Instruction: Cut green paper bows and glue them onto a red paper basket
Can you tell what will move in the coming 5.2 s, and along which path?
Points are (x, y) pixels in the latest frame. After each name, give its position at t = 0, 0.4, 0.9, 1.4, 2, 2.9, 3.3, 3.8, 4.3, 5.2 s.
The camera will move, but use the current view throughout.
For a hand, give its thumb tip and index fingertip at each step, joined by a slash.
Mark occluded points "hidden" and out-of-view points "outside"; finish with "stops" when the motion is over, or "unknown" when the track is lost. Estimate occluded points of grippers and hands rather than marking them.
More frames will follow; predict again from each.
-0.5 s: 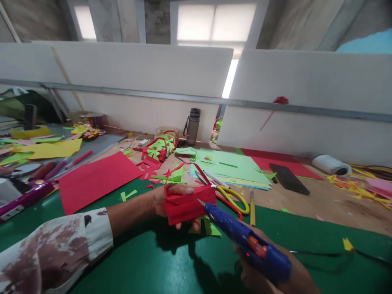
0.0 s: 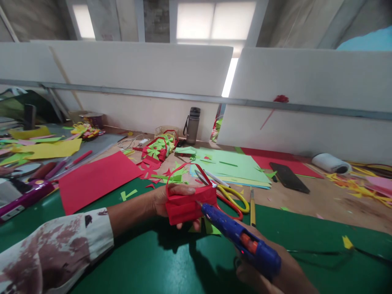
red paper basket: (190, 205) (190, 205) (190, 205) (190, 204) (191, 206) (190, 207) (187, 200) (181, 189) (182, 190) (186, 198)
blue hot glue gun: (243, 238) (243, 238) (245, 238) (245, 242) (242, 243) (288, 191) (296, 201) (297, 209) stops
green paper bow: (212, 218) (212, 218) (212, 218) (212, 218) (212, 218) (212, 218) (212, 218) (212, 218) (202, 224) (204, 211)
left hand: (195, 189)/(213, 202) (195, 188)/(213, 205) (197, 189)/(213, 207) (194, 187)/(212, 207) (195, 191)/(213, 204) (196, 190)/(212, 209) (192, 185)/(206, 203) (185, 176)/(199, 191) (186, 177)/(198, 188) (190, 184)/(199, 198)
right hand: (234, 265)/(224, 223) (234, 260)/(224, 220) (235, 262)/(225, 222) (237, 263)/(226, 224) (236, 262)/(225, 223) (302, 206)/(294, 184) (305, 209)/(301, 199) (211, 208)/(215, 219) (204, 219)/(208, 222) (212, 205)/(213, 208)

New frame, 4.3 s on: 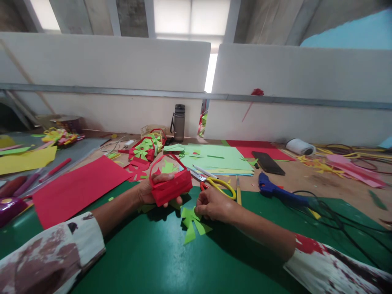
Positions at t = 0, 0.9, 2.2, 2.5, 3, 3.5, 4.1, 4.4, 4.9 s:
red paper basket: (171, 187) (176, 195) (182, 200) (182, 200) (178, 195) (185, 205) (181, 210) stops
green paper bow: (190, 216) (189, 204) (201, 219) (199, 217) (200, 209) stops
left hand: (174, 174)/(187, 183) (179, 181)/(189, 192) (184, 188)/(197, 192) (183, 189)/(196, 190) (179, 181)/(195, 195) (190, 192)/(205, 200) (193, 195)/(209, 200) (194, 196)/(208, 200) (195, 198)/(209, 198)
right hand: (195, 211)/(199, 213) (201, 197)/(202, 199) (199, 221)/(206, 221) (199, 225)/(200, 212) (207, 212)/(204, 211) (205, 210)/(206, 208) (202, 206)/(203, 202) stops

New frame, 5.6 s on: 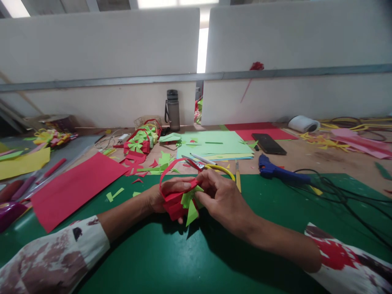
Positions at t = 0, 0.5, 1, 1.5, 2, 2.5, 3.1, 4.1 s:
right hand: (200, 193)/(196, 186) (200, 193)/(196, 185) (200, 192)/(198, 187) (197, 190)/(194, 196) (197, 188)/(198, 196) (197, 187)/(198, 195) (198, 187)/(199, 194) (206, 177)/(202, 177)

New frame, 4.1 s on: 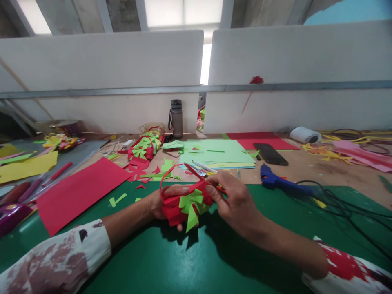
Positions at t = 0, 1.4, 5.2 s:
red paper basket: (182, 205) (189, 179) (174, 136)
green paper bow: (192, 204) (188, 179) (174, 141)
pale green paper basket: (173, 145) (173, 145) (186, 144)
left hand: (189, 189)/(206, 197) (179, 164)/(181, 172) (173, 143)/(170, 141)
right hand: (208, 186)/(204, 185) (195, 164)/(202, 165) (184, 138)/(185, 138)

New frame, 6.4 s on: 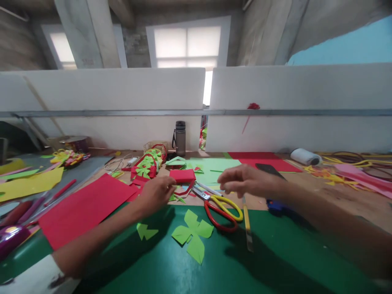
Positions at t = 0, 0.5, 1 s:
left hand: (175, 188)/(175, 193) (198, 197)/(194, 202) (172, 169)/(171, 164)
right hand: (224, 186)/(220, 187) (189, 137)/(188, 145) (182, 164)/(181, 160)

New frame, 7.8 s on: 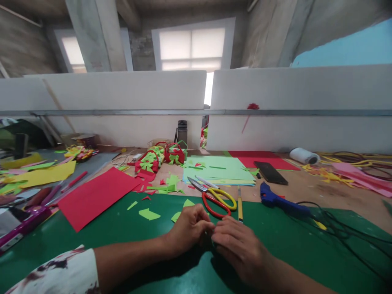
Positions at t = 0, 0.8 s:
left hand: (211, 225)/(206, 225) (215, 237)/(208, 239)
right hand: (221, 245)/(213, 249) (229, 213)/(219, 197)

